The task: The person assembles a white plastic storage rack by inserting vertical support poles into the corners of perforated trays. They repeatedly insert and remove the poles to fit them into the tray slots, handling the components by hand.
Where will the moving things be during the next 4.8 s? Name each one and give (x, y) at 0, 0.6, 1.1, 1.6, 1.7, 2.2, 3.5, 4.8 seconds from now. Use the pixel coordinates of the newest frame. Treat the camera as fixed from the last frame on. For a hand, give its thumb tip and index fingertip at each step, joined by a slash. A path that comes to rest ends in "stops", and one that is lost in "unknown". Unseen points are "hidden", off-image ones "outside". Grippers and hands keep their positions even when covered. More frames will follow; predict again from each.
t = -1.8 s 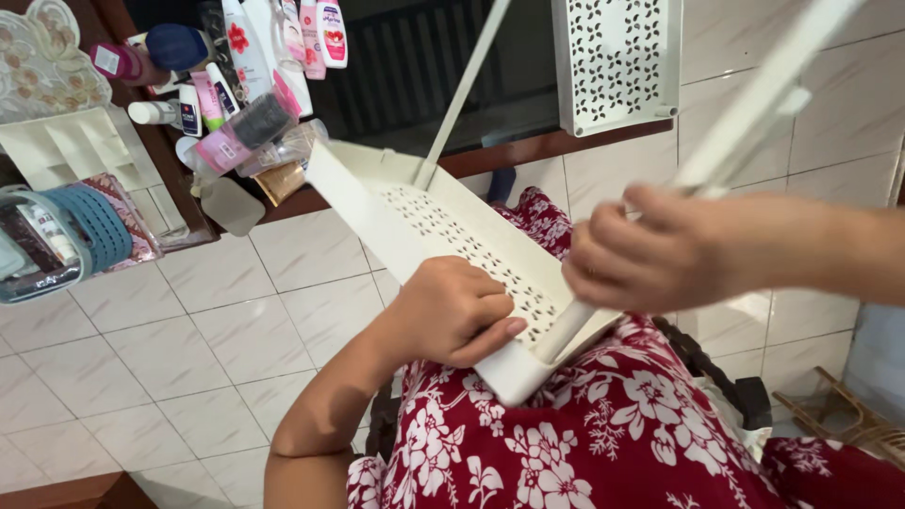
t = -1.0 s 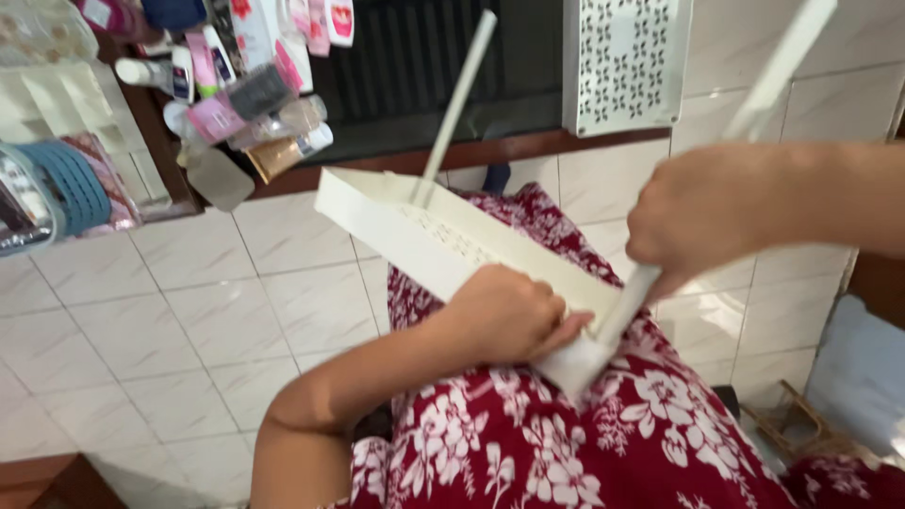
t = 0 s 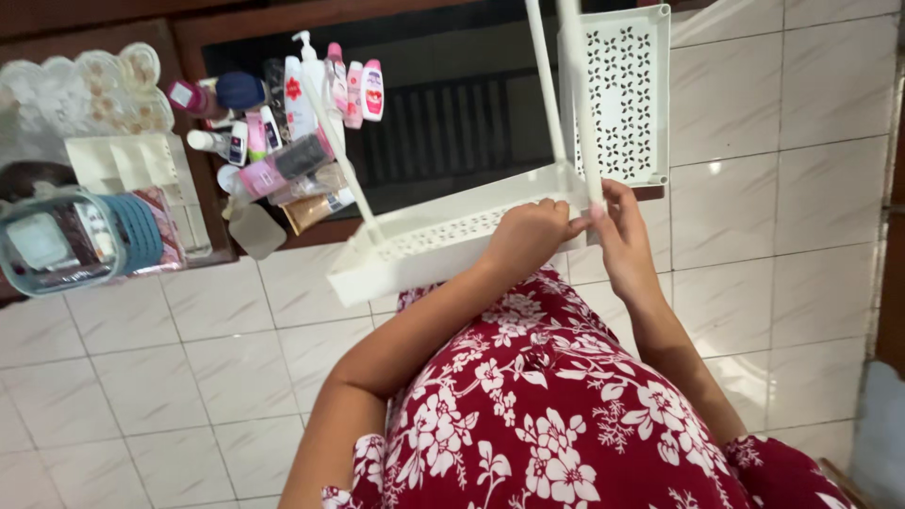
white perforated tray: (460, 238) (504, 198) (489, 219) (480, 189) (476, 176) (477, 159) (452, 138) (458, 133)
white plastic support pole: (581, 99) (634, 89) (631, 80) (582, 77) (564, 69) hidden hidden hidden
left hand: (583, 227)/(552, 225) (472, 220)/(448, 200) (398, 249)/(398, 249) (404, 258)/(396, 250) (414, 257)/(398, 251) (445, 244)/(423, 246) (438, 229)/(419, 218) (486, 241)/(474, 239)
right hand: (594, 205)/(594, 185) (609, 182)/(604, 184) (606, 165)/(609, 166) (572, 150)/(588, 136) (545, 177)/(556, 167) (522, 234)/(516, 221) (503, 203)/(506, 178) (559, 151)/(570, 151)

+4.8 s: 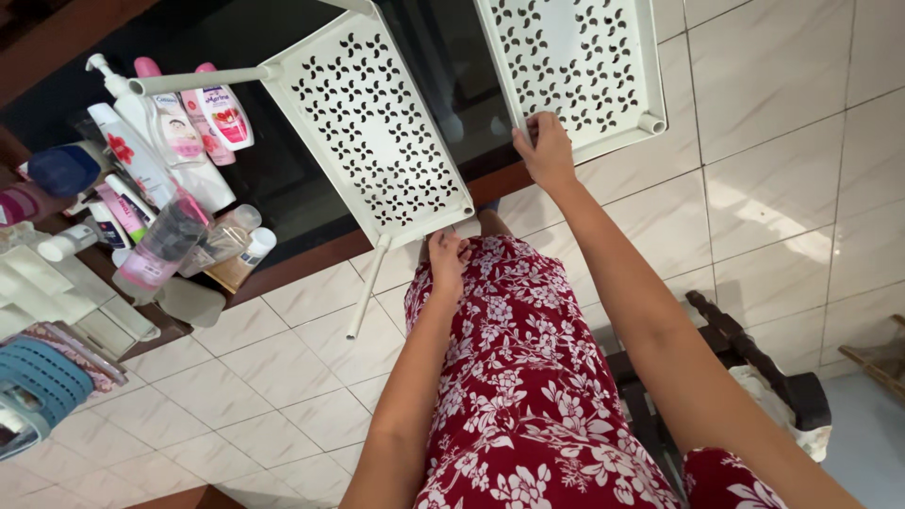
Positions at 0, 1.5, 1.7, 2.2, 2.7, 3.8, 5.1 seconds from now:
white plastic support pole: hidden (528, 238) (502, 270) (490, 301) (505, 245) (510, 268) (493, 261)
left hand: (455, 236)/(443, 229) (433, 250)/(438, 236) (452, 249)/(460, 238) (453, 250)/(461, 237) (457, 277)/(432, 244) (538, 319)/(546, 311) (457, 223)/(462, 207)
right hand: (514, 130)/(529, 124) (484, 249)/(481, 241) (465, 278)/(464, 269) (459, 305)/(457, 293) (532, 226)/(516, 226) (485, 214)/(477, 221) (468, 207)/(469, 212)

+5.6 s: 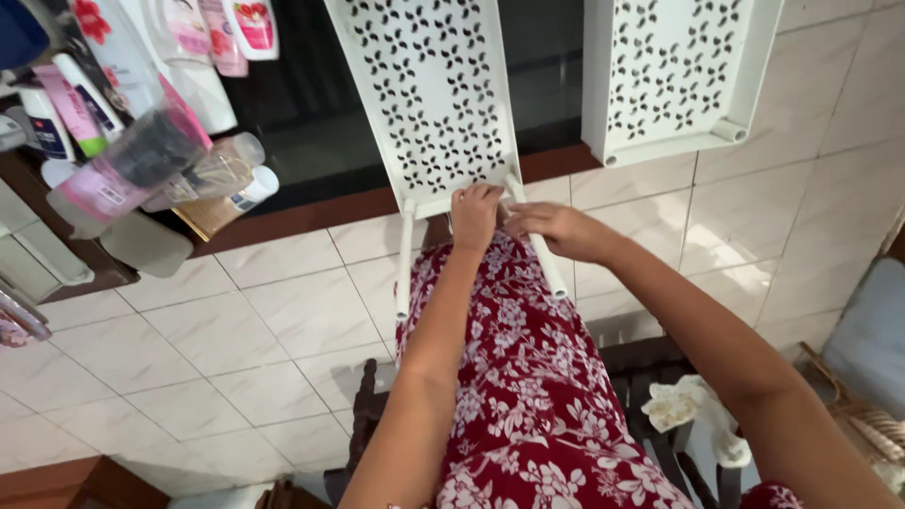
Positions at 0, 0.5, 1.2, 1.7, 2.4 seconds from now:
white perforated tray: (431, 92) (428, 96) (381, 128) (298, 128) (284, 89)
white plastic support pole: hidden hidden outside (531, 20) (536, 8)
white plastic support pole: (537, 240) (538, 240) (594, 197) (625, 116) (602, 121)
left hand: (496, 200)/(501, 191) (492, 206)/(497, 195) (440, 231)/(419, 222) (432, 217)/(399, 233) (429, 213)/(402, 230)
right hand: (541, 228)/(510, 230) (528, 232)/(514, 231) (517, 241)/(503, 233) (554, 200)/(504, 186) (500, 207)/(535, 177)

